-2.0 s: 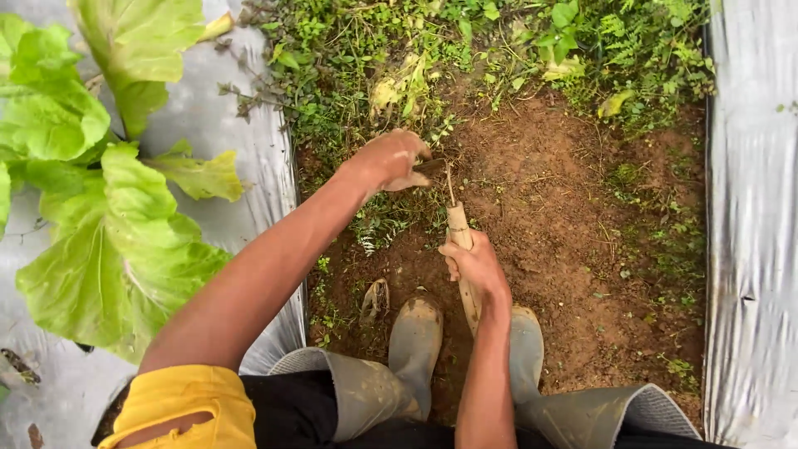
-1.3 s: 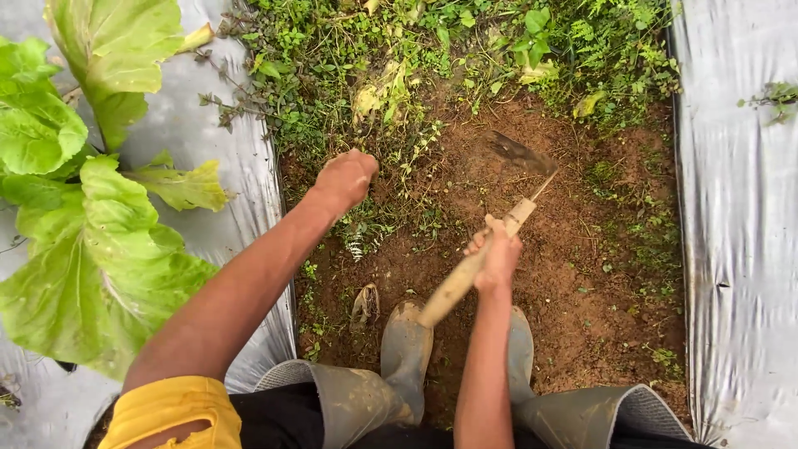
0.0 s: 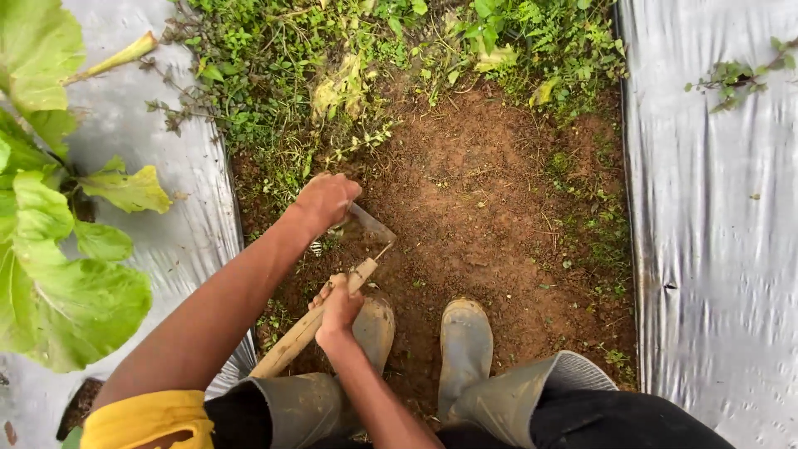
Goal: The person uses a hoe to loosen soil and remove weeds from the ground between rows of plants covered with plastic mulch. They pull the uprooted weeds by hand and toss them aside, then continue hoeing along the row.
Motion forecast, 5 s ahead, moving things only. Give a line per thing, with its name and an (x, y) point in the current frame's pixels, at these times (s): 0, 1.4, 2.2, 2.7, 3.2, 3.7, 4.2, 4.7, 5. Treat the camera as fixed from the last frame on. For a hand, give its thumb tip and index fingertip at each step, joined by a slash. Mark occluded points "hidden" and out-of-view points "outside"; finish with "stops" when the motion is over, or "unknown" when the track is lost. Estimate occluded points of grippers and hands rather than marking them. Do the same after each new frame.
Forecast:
hand hoe with wooden handle: (349, 284) (518, 184) (545, 89) (550, 80) (541, 85) (543, 90) (545, 85) (548, 92) (535, 97)
left hand: (340, 202)/(346, 202) (593, 25)/outside (524, 51)/(523, 52) (528, 48)/(529, 48) (530, 48)/(517, 59) (523, 49)/(517, 50) (515, 53)/(509, 58) outside (555, 0)/outside
right hand: (331, 277)/(332, 285) (507, 174)/(500, 183) (533, 76)/(512, 91) (534, 77)/(522, 87) (523, 88)/(511, 94) (525, 86)/(510, 93) (531, 78)/(517, 87) (529, 84)/(517, 94) (516, 94)/(508, 99)

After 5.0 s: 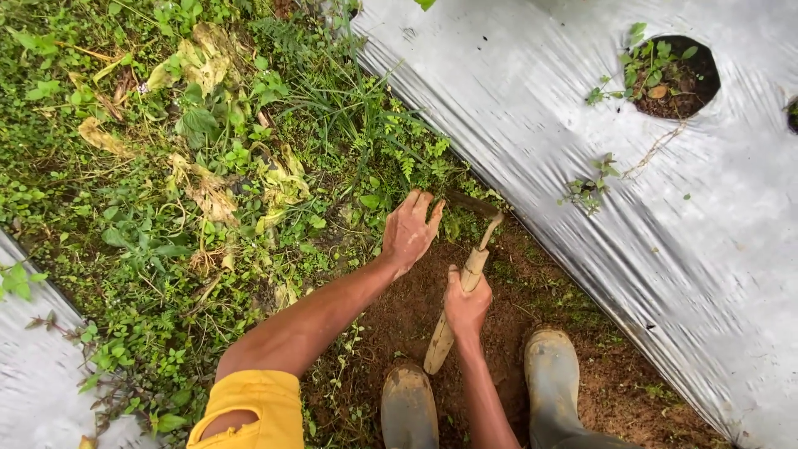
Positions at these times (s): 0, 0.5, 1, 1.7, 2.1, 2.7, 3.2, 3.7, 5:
hand hoe with wooden handle: (473, 269) (477, 267) (472, 269) (472, 263) (491, 279) (495, 297) (505, 302) (493, 293) (499, 299)
left hand: (441, 207)/(432, 203) (422, 224)/(418, 216) (425, 221)/(414, 219) (451, 221)/(432, 217) (470, 224)/(444, 227) (452, 236)/(447, 249) (471, 263)/(444, 256) (456, 248)/(448, 252) (460, 242)/(444, 236)
right hand: (455, 273)/(455, 283) (458, 269)/(459, 283) (457, 269)/(460, 286) (455, 270)/(457, 273) (471, 275)/(467, 285) (478, 301)/(478, 311) (489, 300)/(487, 313) (475, 296)/(472, 303) (480, 303)/(480, 315)

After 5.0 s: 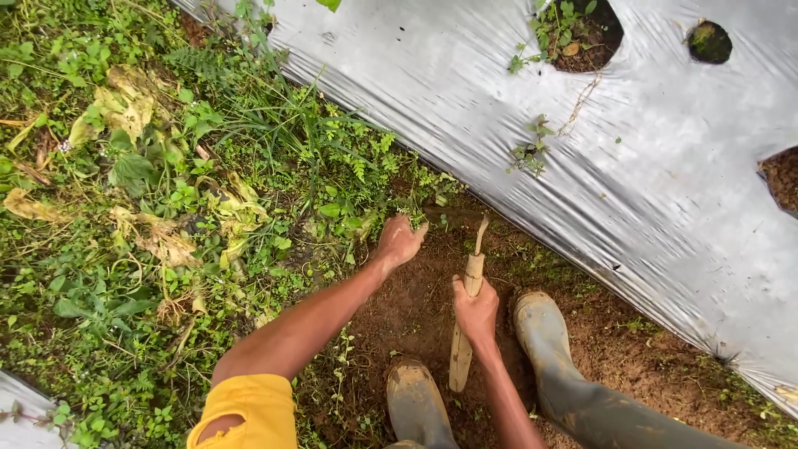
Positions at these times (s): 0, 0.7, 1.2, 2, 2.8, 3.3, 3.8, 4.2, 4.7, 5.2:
hand hoe with wooden handle: (474, 273) (509, 268) (501, 267) (499, 268) (496, 269) (494, 266) (476, 257) (479, 262) stops
left hand: (426, 227)/(411, 226) (444, 169)/(424, 181) (434, 206)/(427, 210) (438, 194)/(411, 199) (437, 179)/(419, 190) (436, 192)/(418, 196) (440, 197)/(421, 202) (434, 215)/(420, 217) (438, 234)/(439, 251) (423, 270)/(415, 272)
right hand: (457, 282)/(459, 292) (487, 265)/(486, 278) (480, 265)/(480, 279) (480, 267)/(480, 280) (478, 270)/(478, 280) (478, 265)/(478, 275) (460, 260)/(460, 270) (465, 264)/(465, 272) (464, 272)/(469, 284) (465, 262)/(468, 277)

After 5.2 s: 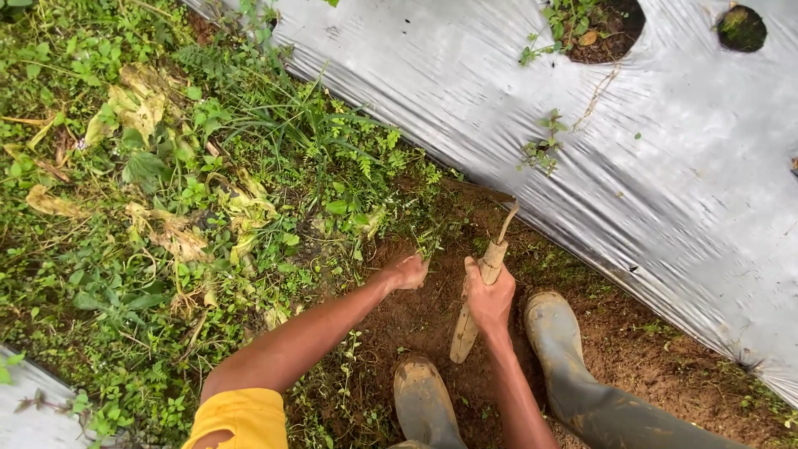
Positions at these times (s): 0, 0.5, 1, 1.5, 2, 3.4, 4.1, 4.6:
hand hoe with wooden handle: (491, 261) (464, 258) (457, 261) (448, 252) (449, 247) (447, 245) (456, 254) (488, 278)
left hand: (430, 267)/(423, 268) (408, 218)/(380, 205) (383, 184)/(383, 199) (379, 175)/(380, 210) (390, 201)/(379, 213) (402, 195)/(388, 203) (403, 254)/(398, 239) (438, 211)/(432, 224)
right hand: (471, 261)/(474, 277) (446, 262)/(448, 273) (442, 265)/(443, 274) (434, 263)/(436, 271) (434, 260)/(436, 265) (429, 257)/(433, 258) (439, 259)/(442, 264) (471, 281)/(474, 286)

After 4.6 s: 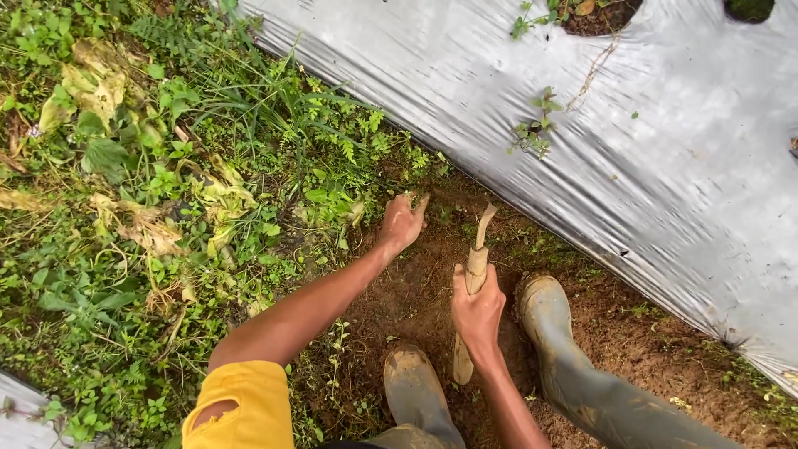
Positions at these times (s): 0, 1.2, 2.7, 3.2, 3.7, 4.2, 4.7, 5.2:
hand hoe with wooden handle: (476, 268) (478, 272) (462, 265) (454, 264) (453, 270) (462, 271) (458, 265) (451, 270)
left hand: (425, 197)/(418, 211) (429, 223)/(414, 223) (400, 216)/(408, 233) (398, 215)/(390, 216) (410, 230)/(406, 208) (400, 225)/(401, 232) (372, 242)/(372, 250) (424, 241)/(407, 204)
right hand: (460, 271)/(462, 277) (463, 275)/(468, 272) (447, 268)/(451, 268) (445, 278)/(454, 270) (438, 278)/(446, 277) (448, 276)/(451, 274) (441, 273)/(444, 274) (440, 282)/(447, 279)

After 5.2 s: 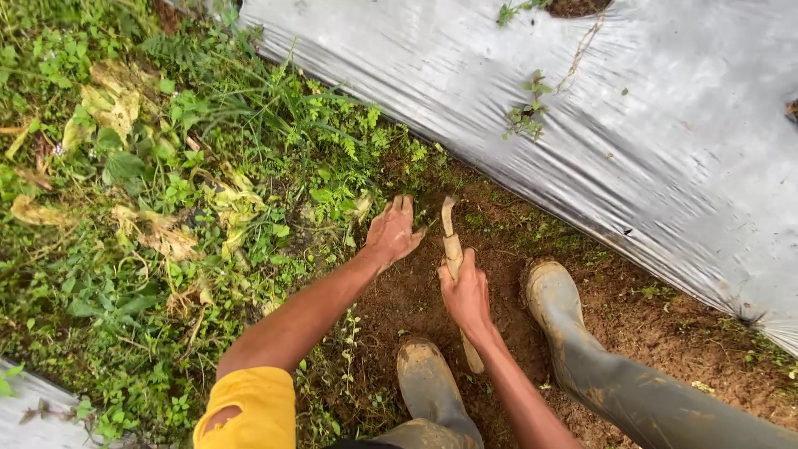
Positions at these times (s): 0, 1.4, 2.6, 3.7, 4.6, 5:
hand hoe with wooden handle: (454, 257) (433, 275) (413, 256) (441, 241) (433, 268) (439, 261)
left hand: (426, 231)/(408, 197) (376, 246)/(373, 224) (350, 247)/(357, 230) (372, 246)/(362, 237) (371, 250)/(363, 237) (359, 240)/(350, 228)
right hand: (444, 269)/(450, 266) (420, 263)/(418, 274) (399, 245)/(397, 256) (428, 248)/(431, 247) (418, 261)/(421, 267) (430, 270)/(432, 269)

